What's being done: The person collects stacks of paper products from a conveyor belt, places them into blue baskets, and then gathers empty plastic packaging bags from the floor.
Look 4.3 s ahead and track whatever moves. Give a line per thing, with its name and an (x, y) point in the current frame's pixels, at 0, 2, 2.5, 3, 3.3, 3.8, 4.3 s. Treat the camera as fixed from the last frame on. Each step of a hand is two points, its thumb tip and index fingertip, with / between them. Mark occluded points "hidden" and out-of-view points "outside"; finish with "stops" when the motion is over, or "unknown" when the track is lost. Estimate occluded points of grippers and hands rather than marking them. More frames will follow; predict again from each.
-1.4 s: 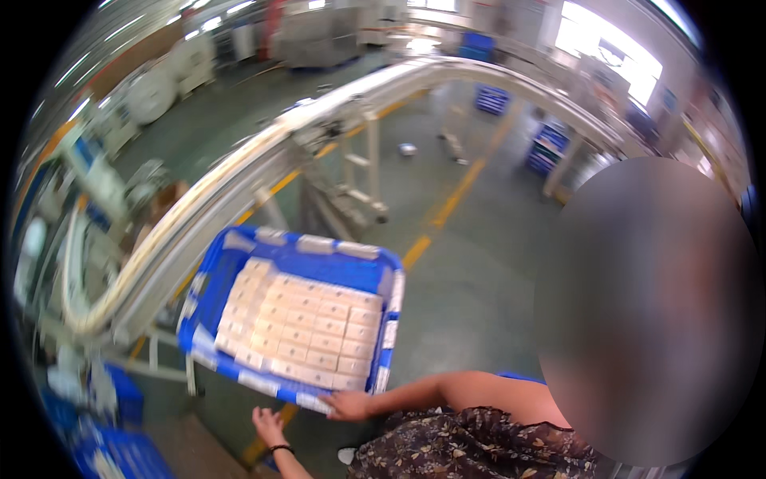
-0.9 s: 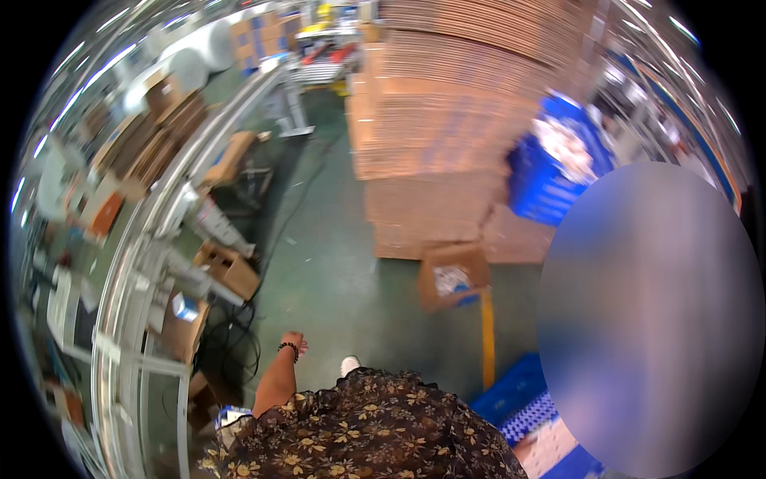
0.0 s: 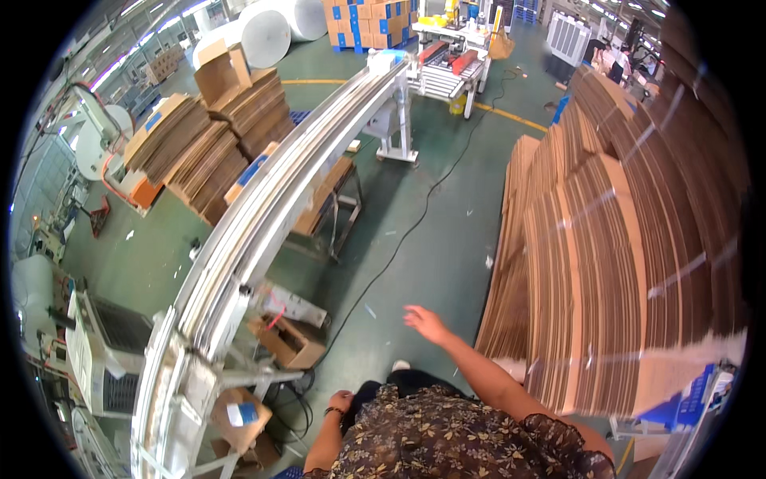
right hand: (412, 321)/(410, 312) (535, 147)/(534, 152) (558, 94)/(559, 97) (557, 99)/(557, 103) (562, 95)/(561, 98) (560, 75)/(561, 78) (544, 74)/(542, 76)

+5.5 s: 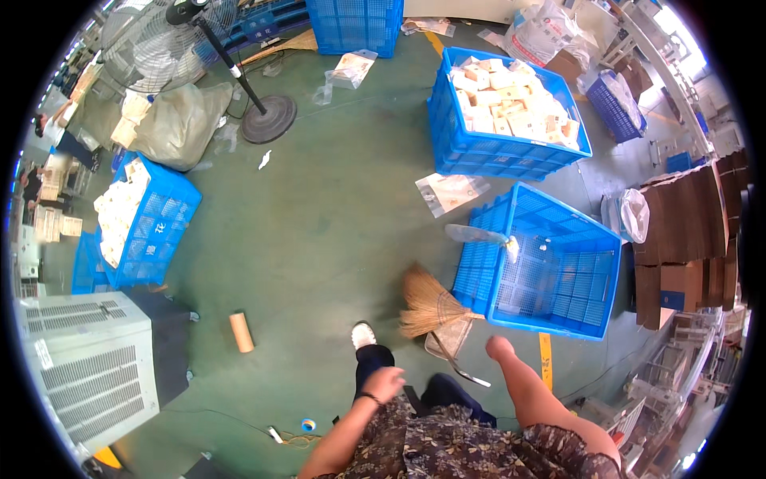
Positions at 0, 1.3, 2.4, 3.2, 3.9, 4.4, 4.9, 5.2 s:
orange printed plastic bag: (451, 192) (459, 208) (441, 180) outside outside outside outside outside
left hand: (401, 380)/(400, 371) (292, 193)/(286, 194) (273, 191)/(263, 186) outside outside outside outside outside
right hand: (487, 349)/(487, 347) (440, 211)/(440, 212) (427, 188)/(428, 186) outside outside outside outside outside

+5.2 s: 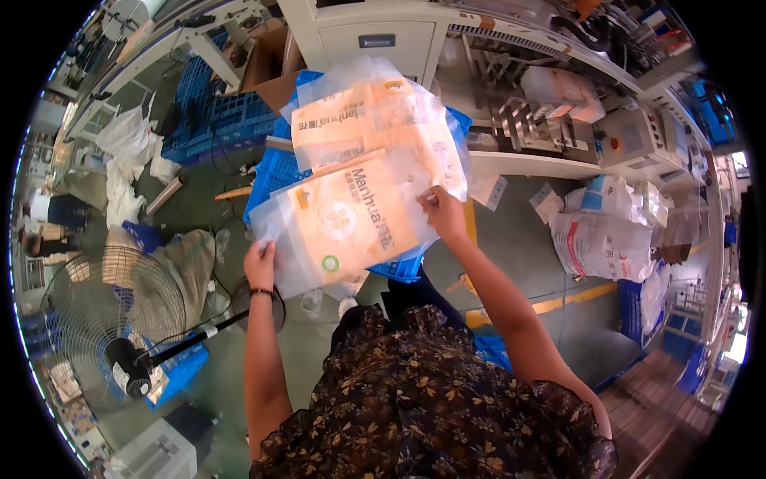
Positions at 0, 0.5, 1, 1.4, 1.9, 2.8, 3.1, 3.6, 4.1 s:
orange printed plastic bag: (345, 222) (357, 208) (359, 205) (378, 204) (376, 204) (387, 233) (508, 248) (549, 270) (504, 172)
orange printed plastic bag: hidden hidden hidden hidden hidden (333, 211) (342, 219) (336, 218) (252, 230)
left hand: (273, 244)/(270, 242) (281, 255)/(284, 258) (289, 251)/(289, 251) (306, 257)/(290, 242) (299, 262)/(279, 231) (347, 230)/(348, 223) (346, 207)/(343, 199) (383, 204)/(380, 200) (179, 246)/(219, 213)
right hand: (421, 203)/(429, 200) (422, 200)/(434, 204) (438, 194)/(439, 191) (446, 206)/(446, 201) (447, 212)/(446, 209) (400, 248)/(391, 234) (596, 265)/(592, 250) (571, 265)/(564, 255) (523, 153)/(509, 116)

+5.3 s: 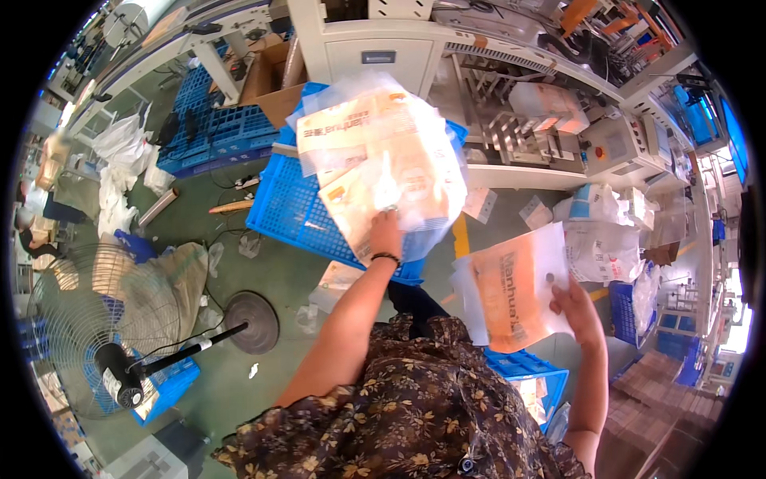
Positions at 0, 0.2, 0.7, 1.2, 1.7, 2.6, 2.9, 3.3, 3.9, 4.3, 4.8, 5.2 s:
orange printed plastic bag: (512, 290) (520, 281) (485, 229) (364, 242) (343, 325) (558, 283) (519, 236) (455, 234) (532, 289) (570, 253) (507, 255) (427, 263)
orange printed plastic bag: (383, 198) (410, 190) (271, 248) (257, 393) (282, 321) hidden hidden hidden hidden hidden hidden hidden
orange printed plastic bag: hidden hidden (359, 257) (359, 257) (359, 257) (421, 188) (451, 184) (421, 250) hidden hidden hidden hidden
orange printed plastic bag: (345, 129) (345, 129) (345, 129) (345, 129) (345, 129) (345, 129) (345, 129) (345, 129) (346, 139) (346, 111) (363, 187) (432, 237)
left hand: (405, 224)/(398, 217) (381, 219)/(376, 221) (218, 250)/(237, 231) (240, 371)/(267, 362) (254, 246)/(282, 249) (390, 138)/(383, 131) (420, 184)/(424, 163) (471, 319)/(487, 266) (342, 167)/(343, 151) (328, 106)/(324, 104) (352, 126)/(357, 132) (445, 230)/(443, 241)
right hand: (554, 288)/(550, 284) (557, 279)/(551, 275) (512, 213)/(505, 204) (415, 174)/(411, 168) (346, 297)/(334, 275) (579, 284)/(577, 275) (521, 232)/(518, 216) (495, 271)/(499, 247) (592, 291)/(581, 287) (590, 250)/(583, 245) (546, 249)/(540, 239) (443, 251)/(455, 231)

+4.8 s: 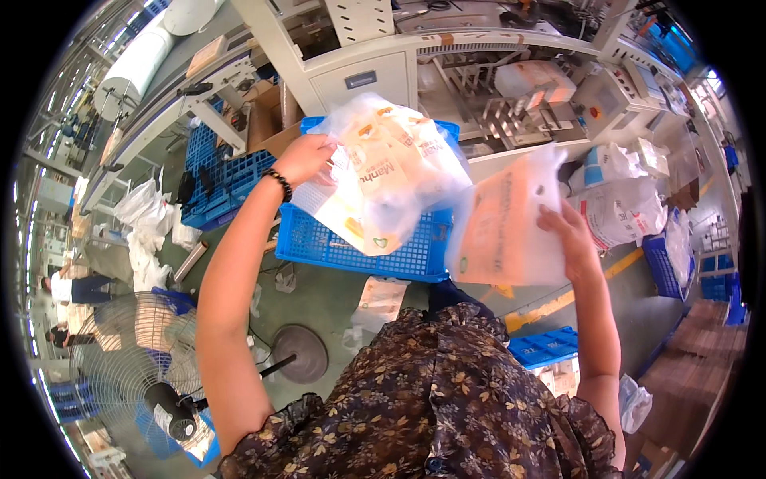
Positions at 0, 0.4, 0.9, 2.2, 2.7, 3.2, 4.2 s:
orange printed plastic bag: (509, 225) (434, 250) (497, 249) (480, 243) (465, 240) (482, 248) (510, 263)
orange printed plastic bag: (365, 198) (427, 226) hidden hidden hidden hidden hidden
orange printed plastic bag: hidden (354, 178) (354, 161) (345, 142) (365, 173) (420, 240) hidden
orange printed plastic bag: hidden hidden hidden hidden hidden (332, 194) (373, 211)
left hand: (341, 147)/(348, 152) (437, 213)/(443, 226) (391, 177)/(389, 169) (331, 98)/(338, 103) (254, 114)/(282, 119) (330, 233)/(337, 235) (319, 239)/(342, 221)
right hand: (544, 208)/(537, 201) (443, 234)/(452, 215) (550, 246)/(544, 238) (498, 241)/(493, 238) (469, 218)/(461, 207) (519, 239)/(513, 236) (542, 256)/(537, 256)

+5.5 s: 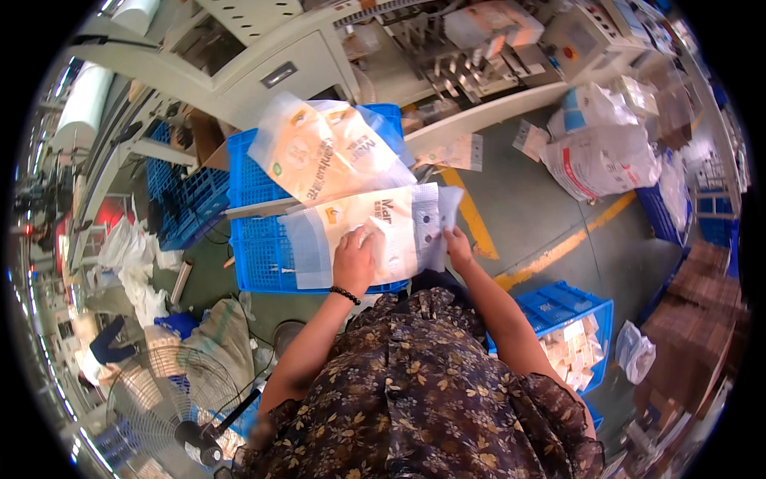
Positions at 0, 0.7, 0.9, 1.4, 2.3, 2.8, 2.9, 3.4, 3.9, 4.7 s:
orange printed plastic bag: (440, 222) (395, 243) (394, 254) (413, 251) (393, 276) (419, 281) (412, 277) (511, 248) (524, 243) (432, 233)
orange printed plastic bag: (359, 236) (369, 245) (384, 255) (403, 253) hidden hidden hidden hidden hidden hidden
orange printed plastic bag: (305, 153) (305, 153) (305, 153) (296, 161) (366, 297) (392, 292) (392, 288) (499, 249) hidden hidden
orange printed plastic bag: hidden hidden hidden hidden (334, 155) (334, 155) (334, 155) (334, 155) (335, 164) (385, 236)
left hand: (368, 253)/(369, 233) (338, 220)/(340, 208) (324, 221)/(315, 223) (360, 195)/(351, 180) (417, 287)/(422, 273) (400, 242)/(387, 215) (390, 240)/(385, 228) (370, 210)/(366, 196) (356, 224)/(355, 210) (457, 277)/(457, 254)
right hand: (441, 227)/(436, 226) (445, 247)/(442, 240) (462, 245)/(458, 240) (482, 241)/(480, 246) (433, 272)/(432, 257) (478, 285)/(475, 261) (482, 277)/(479, 253) (583, 247)/(578, 251) (530, 235)/(530, 233) (466, 247)/(469, 238)

